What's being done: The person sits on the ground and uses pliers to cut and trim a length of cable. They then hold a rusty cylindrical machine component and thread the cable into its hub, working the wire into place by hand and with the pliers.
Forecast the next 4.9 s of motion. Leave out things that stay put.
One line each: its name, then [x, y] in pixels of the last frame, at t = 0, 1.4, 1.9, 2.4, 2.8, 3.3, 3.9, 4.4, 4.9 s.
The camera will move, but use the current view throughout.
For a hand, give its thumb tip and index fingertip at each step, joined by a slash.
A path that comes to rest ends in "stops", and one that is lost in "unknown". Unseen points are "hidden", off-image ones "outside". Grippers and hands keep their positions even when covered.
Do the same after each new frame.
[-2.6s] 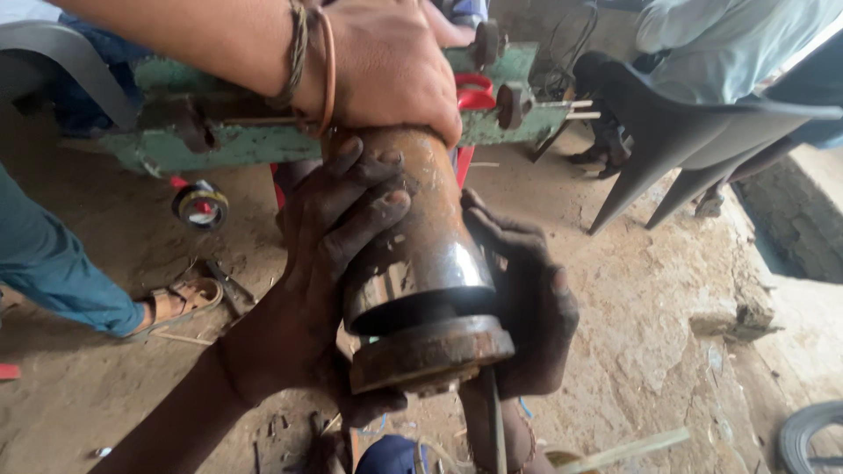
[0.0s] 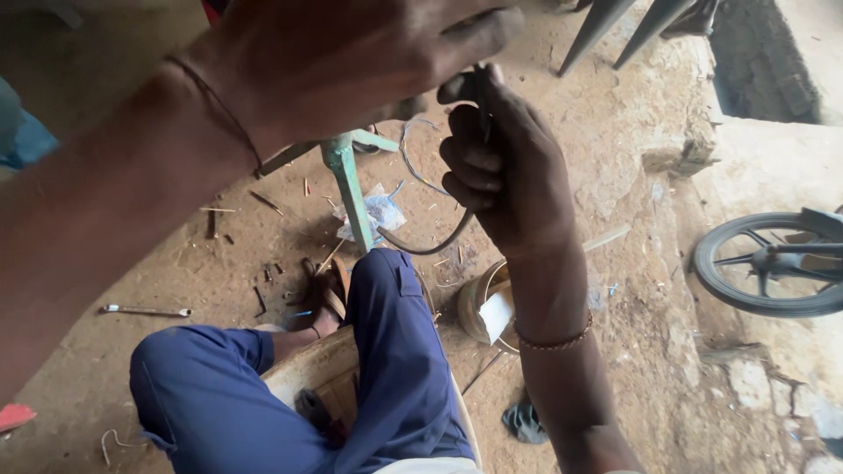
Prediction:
thick dark cable: [461, 226] [461, 262] [429, 254] [457, 216] stops
left hand: [439, 38]/[493, 23] [396, 100]/[394, 108] unknown
right hand: [503, 81]/[457, 104] [501, 50]/[484, 86] [478, 98]/[433, 114] [501, 291]/[500, 272] [304, 290]/[299, 274] [286, 282]/[274, 265] [306, 340]/[305, 323] [486, 189]/[515, 172] [449, 50]/[457, 27]

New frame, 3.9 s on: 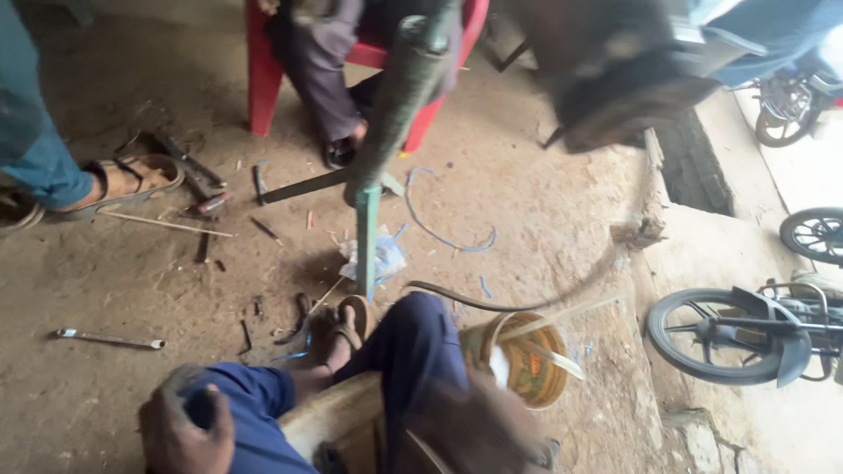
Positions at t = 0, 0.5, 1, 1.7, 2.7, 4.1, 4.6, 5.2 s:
rusty round motor end cap: [639, 112] [639, 112] [639, 112] [612, 104] [638, 115] [620, 139] [631, 133] [682, 98]
left hand: [213, 385]/[190, 372] [208, 384]/[187, 372] [209, 382]/[188, 366] [303, 312]/[281, 284] [594, 56]/[622, 48] [542, 93]/[557, 105] [549, 103]/[567, 106] [594, 78]/[573, 46]
right hand: [384, 384]/[379, 365] [636, 248]/[669, 236] [638, 128]/[655, 112] [632, 114]/[672, 65] [665, 138]/[724, 115] [656, 149]/[690, 150] [672, 136]/[705, 130] [666, 130]/[685, 118]

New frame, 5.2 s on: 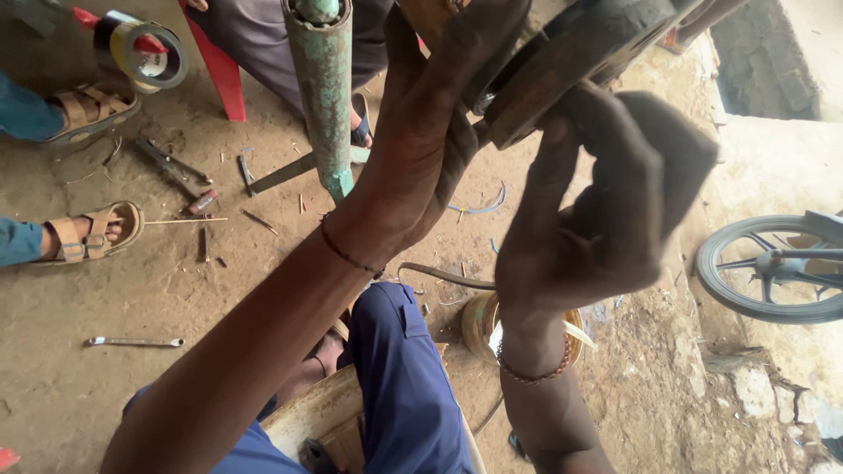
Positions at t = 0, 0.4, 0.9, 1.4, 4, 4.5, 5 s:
rusty round motor end cap: [580, 63] [536, 83] [502, 93] [533, 76] hidden hidden hidden
left hand: [466, 44]/outside [395, 4]/outside outside [416, 6]/outside unknown
right hand: [559, 115]/[581, 96] [509, 191]/[689, 155] [406, 154]/[622, 71] [425, 141]/[648, 35] [272, 339]/[267, 329] [221, 305]/[223, 295] [242, 300]/[241, 289]

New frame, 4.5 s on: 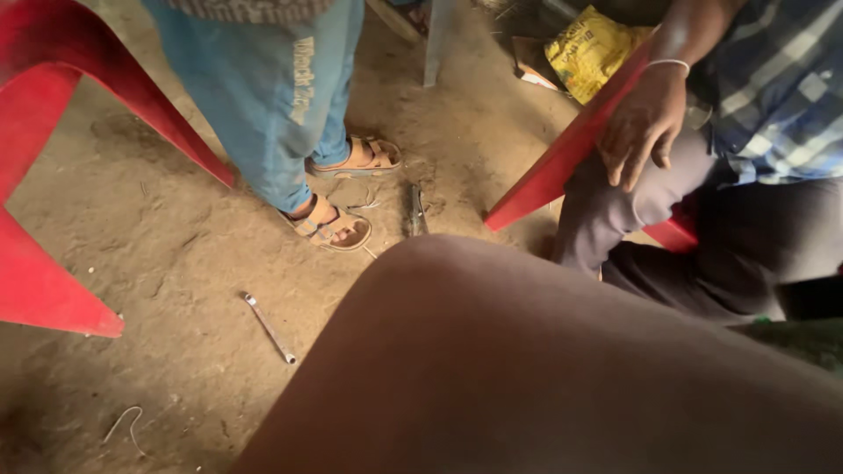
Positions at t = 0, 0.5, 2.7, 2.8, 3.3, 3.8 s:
right hand: [354, 387]/[361, 375] [404, 458]/[406, 434] unknown

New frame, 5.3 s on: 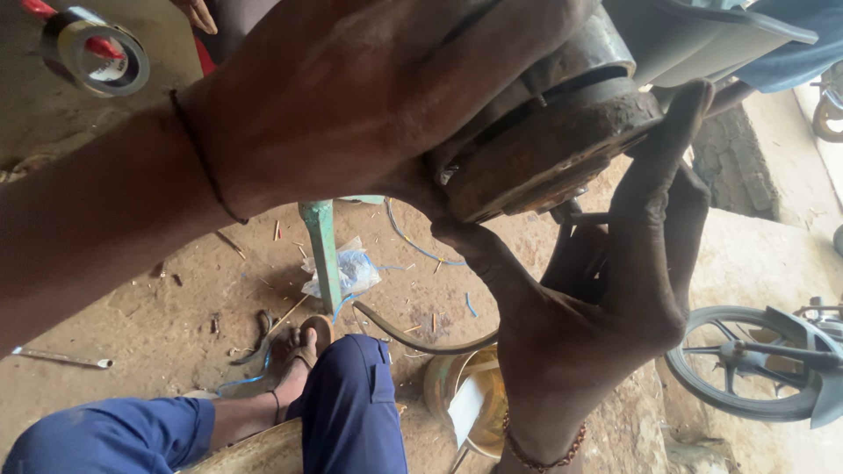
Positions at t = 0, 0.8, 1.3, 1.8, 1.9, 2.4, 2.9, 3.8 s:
rusty round motor end cap: [553, 155] hidden hidden hidden [523, 138] [505, 149] hidden hidden
thick dark cable: [474, 345] [517, 357] [547, 425] [630, 472] [607, 439] [525, 463] stops
dark metal stud bolt: hidden hidden hidden hidden hidden [551, 315] [561, 175] hidden
right hand: [437, 219]/[687, 106] [534, 231]/[561, 220] [566, 213]/[572, 222] [591, 216]/[575, 273] [599, 218]/[578, 263] [602, 305]/[579, 308] [585, 237]/[615, 232] [664, 195]/[664, 180]

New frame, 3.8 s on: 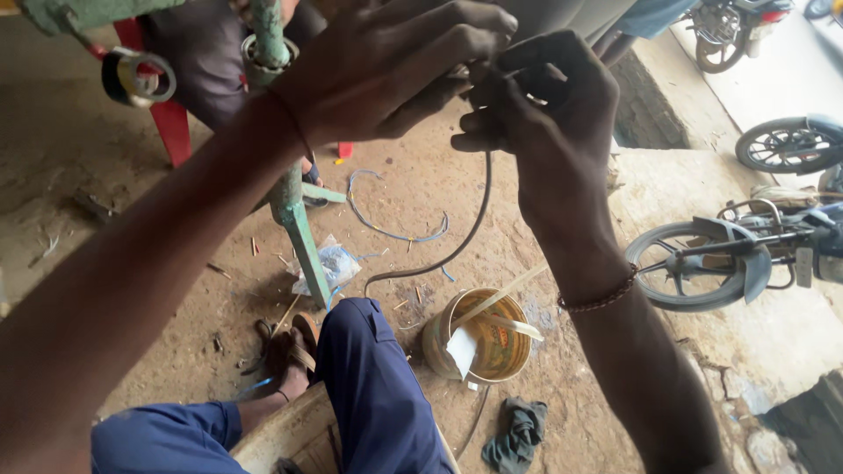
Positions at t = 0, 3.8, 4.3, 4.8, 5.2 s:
rusty round motor end cap: hidden [449, 75] [447, 80] [424, 90] [438, 91]
dark metal stud bolt: hidden [462, 96] [572, 76] [465, 25] [472, 19]
left hand: [459, 85]/[475, 48] [412, 117]/[430, 35] [425, 101]/[438, 42] [378, 100]/[418, 53] [372, 43]/[432, 53]
right hand: [499, 76]/[499, 71] [509, 132]/[507, 116] [529, 142]/[553, 109] [346, 153]/[468, 63] [370, 144]/[473, 57]

